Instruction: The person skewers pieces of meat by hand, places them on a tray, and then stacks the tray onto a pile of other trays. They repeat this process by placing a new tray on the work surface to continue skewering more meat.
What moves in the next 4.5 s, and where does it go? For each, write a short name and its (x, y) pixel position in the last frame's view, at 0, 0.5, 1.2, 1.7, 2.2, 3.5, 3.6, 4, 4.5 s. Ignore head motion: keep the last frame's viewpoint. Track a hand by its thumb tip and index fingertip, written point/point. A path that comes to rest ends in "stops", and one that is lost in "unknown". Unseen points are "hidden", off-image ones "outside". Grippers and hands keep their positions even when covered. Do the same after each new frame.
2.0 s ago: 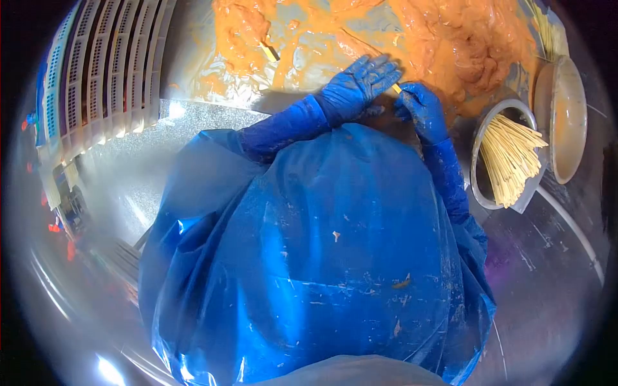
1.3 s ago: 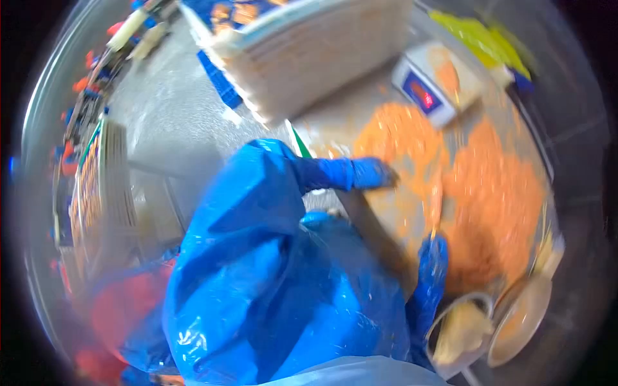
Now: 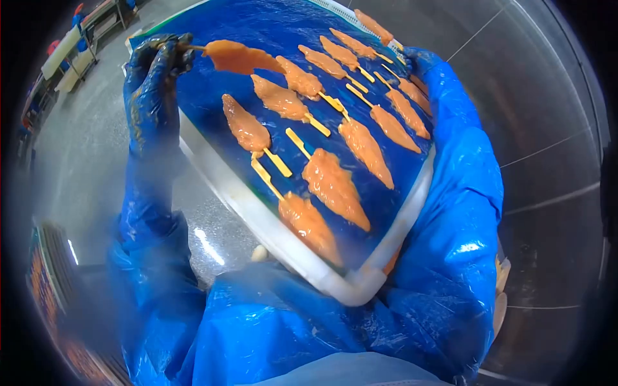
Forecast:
marinated meat skewer: (375, 27) (364, 38) stops
marinated meat skewer: (238, 58) (213, 76) (187, 78) (189, 84) (200, 77) hidden hidden (223, 124) (220, 122)
marinated meat skewer: (280, 98) (280, 98) (280, 98) (280, 98) (273, 99) hidden hidden (266, 91) (283, 93)
left hand: (163, 53)/(174, 36) (130, 85)/(137, 67) (106, 99)/(113, 80) (112, 98)/(118, 81) (122, 88)/(127, 71) (224, 118)/(238, 107) (245, 151)/(259, 143) (231, 127)/(245, 121) (261, 87)/(275, 81)
right hand: (403, 49)/(397, 50) (390, 55)/(398, 55) (308, 137)/(294, 131) (319, 120)/(307, 112) (300, 130)/(301, 108) (264, 142)/(252, 133) (275, 133)/(265, 123) (288, 108)/(285, 98) (306, 105)/(316, 95)

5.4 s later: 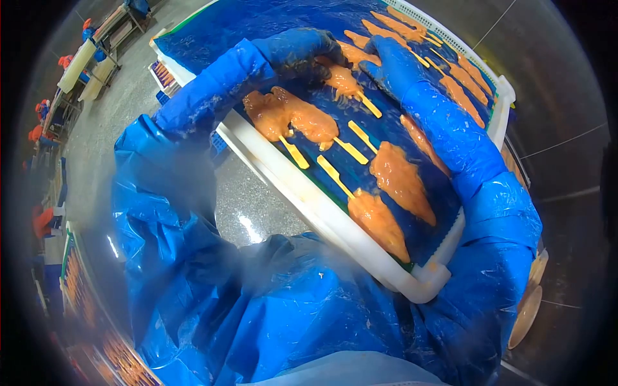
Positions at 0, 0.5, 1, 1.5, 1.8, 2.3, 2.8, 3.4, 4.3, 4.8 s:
marinated meat skewer: (308, 118) (324, 116) (327, 112) (324, 116) (324, 115) (312, 112) (317, 113) (334, 96) (323, 100) (323, 100)
marinated meat skewer: (340, 79) (336, 74) (336, 74) (336, 74) (336, 74) (336, 74) (336, 74) (336, 74) (365, 71) (359, 79)
marinated meat skewer: (358, 55) (359, 59) (359, 59) (359, 59) (359, 59) (359, 59) (359, 59) (359, 59) (367, 42) (360, 51)
left hand: (326, 74)/(340, 63) (306, 115)/(328, 102) (314, 116)/(335, 101) (308, 111)/(325, 102) (309, 109)/(331, 98) (267, 100)/(280, 91) (275, 101)/(290, 99) (314, 88)/(334, 77) (338, 71)/(353, 63) (343, 71)/(358, 63)
right hand: (363, 65)/(369, 46) (441, 34)/(443, 34) (414, 29)/(416, 30) (399, 25)/(401, 20) (404, 24)/(408, 16) (384, 31)/(384, 24) (360, 101)/(371, 93) (360, 73)/(368, 63) (382, 56)/(378, 50) (365, 58)/(371, 46)

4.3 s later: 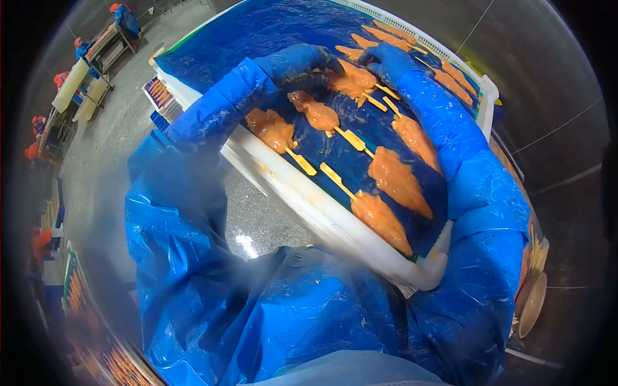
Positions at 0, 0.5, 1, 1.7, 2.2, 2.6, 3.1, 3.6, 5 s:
marinated meat skewer: hidden hidden (475, 181) (430, 160) (443, 168) (432, 207) (416, 249) (392, 269) (388, 266)
marinated meat skewer: (352, 81) (347, 89) (319, 86) (319, 86) hidden hidden hidden hidden hidden
marinated meat skewer: (352, 54) (347, 63) (335, 79) (335, 79) hidden hidden hidden hidden hidden
left hand: (328, 82)/(340, 74) (332, 82)/(345, 74) (239, 56)/(246, 45) (308, 224)/(310, 221) (433, 185)/(441, 187) (439, 169)/(437, 172) (424, 218)/(427, 216) (380, 265)/(390, 264) (384, 262)/(392, 260)
right hand: (368, 65)/(363, 60) (351, 69)/(356, 57) (523, 130)/(518, 126) (432, 175)/(431, 177) (420, 226)/(416, 225) (417, 315)/(415, 309) (427, 354)/(434, 351) (443, 359)/(446, 356) (396, 272)/(399, 273)

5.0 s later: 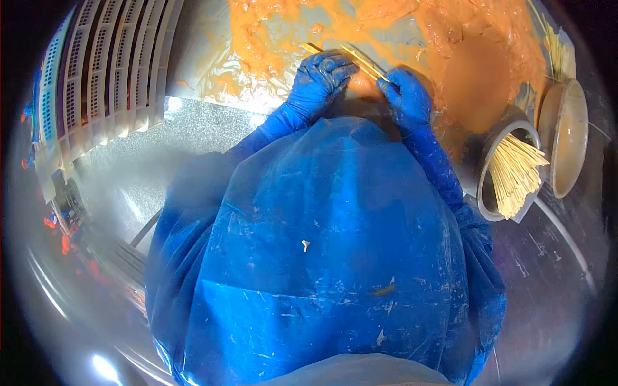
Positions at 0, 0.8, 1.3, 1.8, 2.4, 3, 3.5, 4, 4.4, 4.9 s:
marinated meat skewer: (359, 81) (365, 81) (366, 80) (365, 80) (366, 83) (350, 76) outside outside hidden hidden
strip of marinated meat: hidden hidden hidden hidden hidden hidden hidden outside (367, 56) (364, 67)
pair of bamboo sticks: (367, 64) (371, 53) (374, 46) (373, 51) (406, 78) (431, 103) (427, 85) (402, 84) (439, 95) (462, 91)
left hand: (346, 79)/(356, 69) (351, 76)/(359, 66) (353, 76)/(357, 66) (351, 78)/(357, 68) (351, 77)/(356, 66) (307, 74)/(305, 66) outside outside (353, 50)/(371, 43) (348, 55)/(356, 39)
right hand: (380, 83)/(386, 83) (379, 71)/(393, 73) (380, 64)/(397, 67) (389, 76)/(398, 75) (411, 86)/(417, 84) (428, 120)/(433, 111) (431, 112)/(433, 110) (421, 115)/(423, 112) (439, 125)/(436, 125) (448, 121)/(443, 111)

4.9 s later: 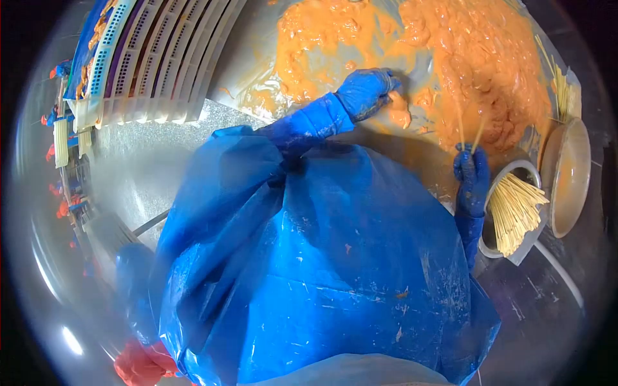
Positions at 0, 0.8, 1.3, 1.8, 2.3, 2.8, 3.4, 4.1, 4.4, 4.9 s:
marinated meat skewer: hidden outside (383, 145) (382, 149) (376, 149) (380, 146) (377, 147) (379, 147) (378, 145) (361, 133)
strip of marinated meat: (397, 109) (382, 91) stops
pair of bamboo sticks: (470, 133) (427, 127) (438, 140) (387, 137) (368, 113) (381, 120) (368, 103) (437, 139) (448, 156) (438, 148)
left hand: (387, 98)/(394, 86) outside (342, 115)/(350, 110) (361, 153)/(375, 147) (361, 151)/(375, 144) (361, 149)/(376, 143) (367, 145)/(377, 139) (369, 137)/(384, 131) (338, 122)/(350, 111) (329, 136)/(330, 127)
right hand: (458, 156)/(455, 149) (428, 159)/(425, 156) (442, 166)/(443, 161) (401, 156)/(402, 149) (382, 135)/(392, 134) (390, 135)/(402, 135) (383, 122)/(397, 122) (442, 161)/(447, 164) (446, 185)/(448, 183) (438, 175)/(439, 181)

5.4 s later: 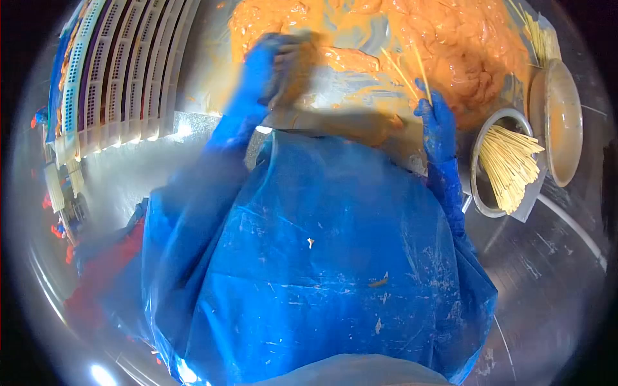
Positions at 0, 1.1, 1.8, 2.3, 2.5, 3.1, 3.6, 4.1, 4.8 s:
strip of marinated meat: (350, 60) (346, 87) (358, 90) (361, 89) (361, 89) (362, 88) (352, 83) stops
pair of bamboo sticks: (412, 75) (395, 121) (400, 111) (402, 114) (398, 113) (395, 108) (391, 103) (388, 100) (372, 87)
left hand: (291, 52)/(292, 38) (332, 89)/(336, 78) (355, 95)/(362, 81) (354, 93)/(361, 83) (355, 94)/(363, 84) (357, 94)/(365, 85) (338, 76)/(341, 67) (347, 85)/(352, 75) (345, 83)/(347, 72)
right hand: (417, 105)/(416, 97) (410, 142)/(411, 138) (406, 134)/(410, 131) (413, 139)/(417, 136) (410, 134)/(415, 134) (406, 126)/(413, 130) (404, 122)/(407, 121) (400, 117)/(404, 115) (386, 101)/(390, 99)

